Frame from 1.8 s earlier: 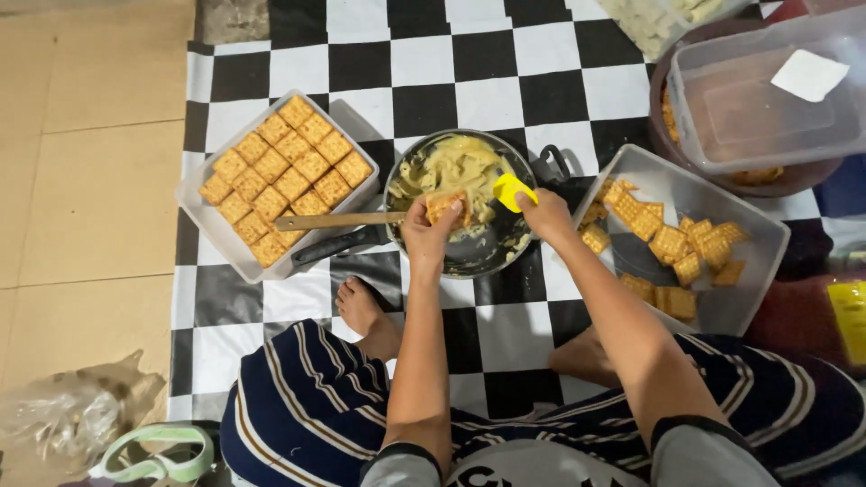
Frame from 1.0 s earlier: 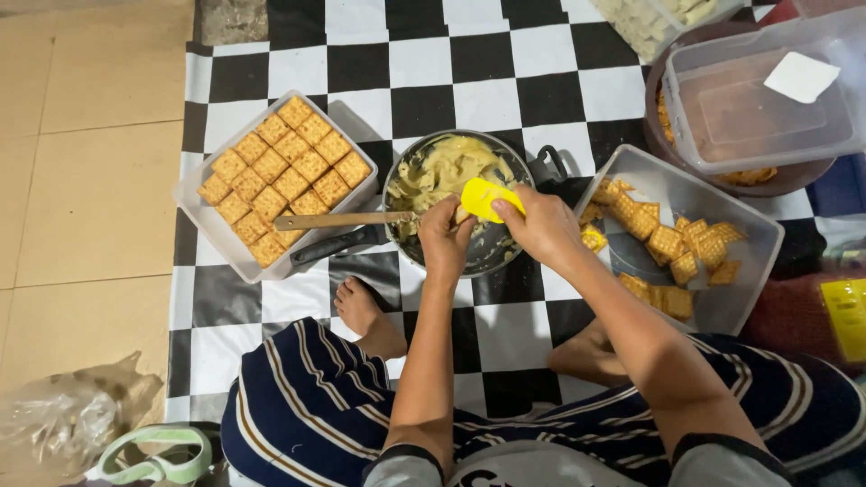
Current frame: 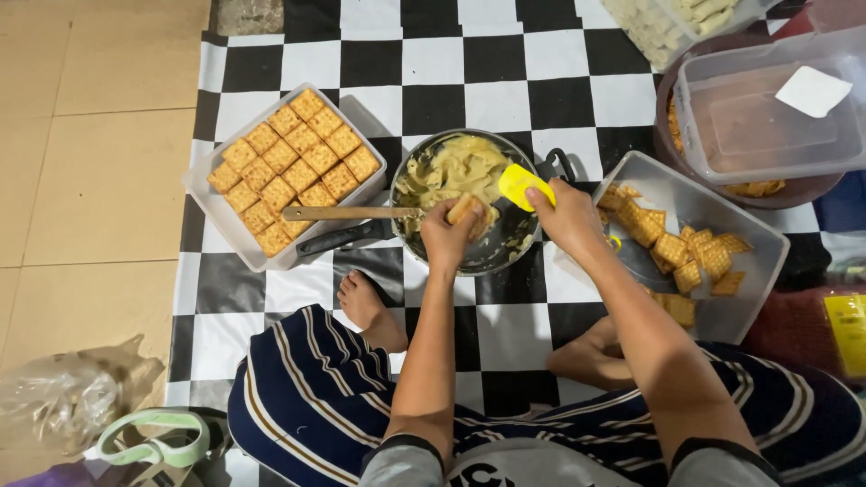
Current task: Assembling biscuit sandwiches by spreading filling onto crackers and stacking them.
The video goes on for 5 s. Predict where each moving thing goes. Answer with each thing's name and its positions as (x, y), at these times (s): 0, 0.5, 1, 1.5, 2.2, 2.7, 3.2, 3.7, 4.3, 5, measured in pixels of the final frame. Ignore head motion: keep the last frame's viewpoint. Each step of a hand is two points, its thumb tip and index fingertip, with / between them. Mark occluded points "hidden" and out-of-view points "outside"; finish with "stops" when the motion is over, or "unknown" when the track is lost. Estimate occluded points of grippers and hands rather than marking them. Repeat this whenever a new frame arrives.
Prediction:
yellow silicone spatula: (529, 189) (499, 201) (515, 186) (510, 196) (511, 199) (520, 198) (521, 193) (521, 194) (501, 209) (530, 203)
right hand: (529, 192)/(543, 204) (502, 207)/(524, 198) (516, 188)/(534, 191) (512, 196)/(530, 202) (514, 198)/(529, 204) (522, 198)/(536, 202) (523, 194)/(542, 193) (522, 199)/(540, 199) (505, 210)/(524, 211) (530, 202)/(544, 208)

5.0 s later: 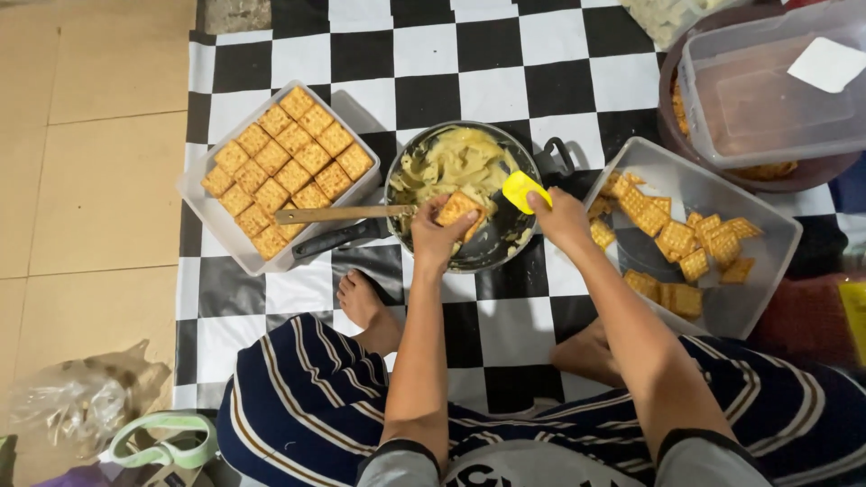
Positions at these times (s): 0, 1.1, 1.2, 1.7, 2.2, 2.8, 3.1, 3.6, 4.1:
yellow silicone spatula: (529, 195) (503, 199) (504, 197) (534, 193) (498, 204) (539, 202) (520, 190) (495, 199) (518, 192)
square cracker sandwich with filling: (460, 214) (466, 211) (467, 211) (456, 203) (462, 211) (440, 206) (454, 210) (461, 208) (469, 203)
left hand: (479, 213)/(449, 199) (480, 213)/(471, 199) (480, 213)/(472, 199) (469, 204)/(451, 194) (476, 212)/(465, 201) (455, 203)/(434, 202) (471, 210)/(451, 197) (476, 212)/(463, 194) (483, 205)/(465, 191)
right hand: (528, 194)/(544, 199) (505, 199)/(523, 206) (507, 197)/(525, 204) (532, 193)/(547, 198) (499, 205)/(518, 206) (535, 200)/(552, 208) (517, 191)/(534, 196) (497, 199)/(515, 196) (519, 193)/(536, 195)

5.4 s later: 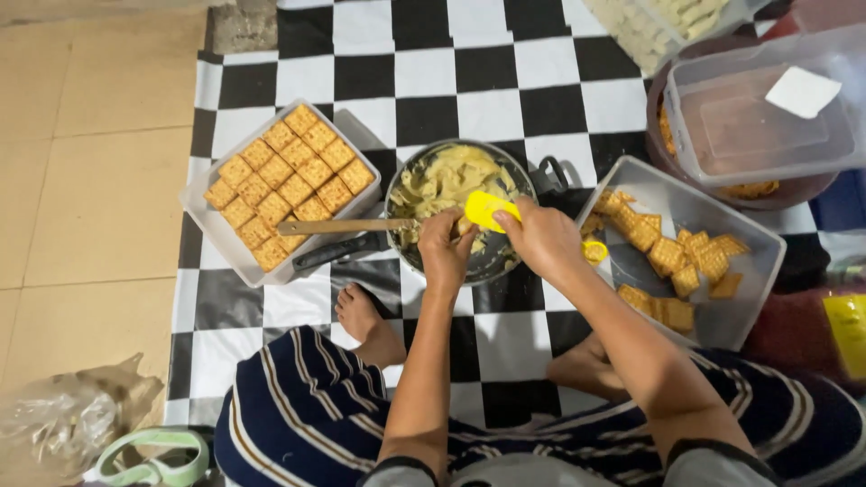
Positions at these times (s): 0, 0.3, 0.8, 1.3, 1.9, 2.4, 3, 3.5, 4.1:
yellow silicone spatula: (495, 214) (524, 207) (544, 223) (499, 214) (542, 226) (534, 201) (518, 215) (513, 211) (530, 199)
left hand: (475, 225)/(465, 214) (482, 217)/(463, 203) (476, 223)/(459, 214) (475, 228)/(469, 210) (461, 208)/(450, 196) (457, 210)/(448, 203) (486, 218)/(467, 209) (482, 216)/(469, 208) (456, 199)/(460, 199)
right hand: (498, 214)/(517, 215) (528, 206)/(540, 213) (545, 221)/(561, 227) (499, 211)/(516, 214) (543, 224)/(560, 229) (528, 209)/(532, 217) (492, 233)/(509, 223) (513, 214)/(522, 215) (534, 200)/(532, 227)

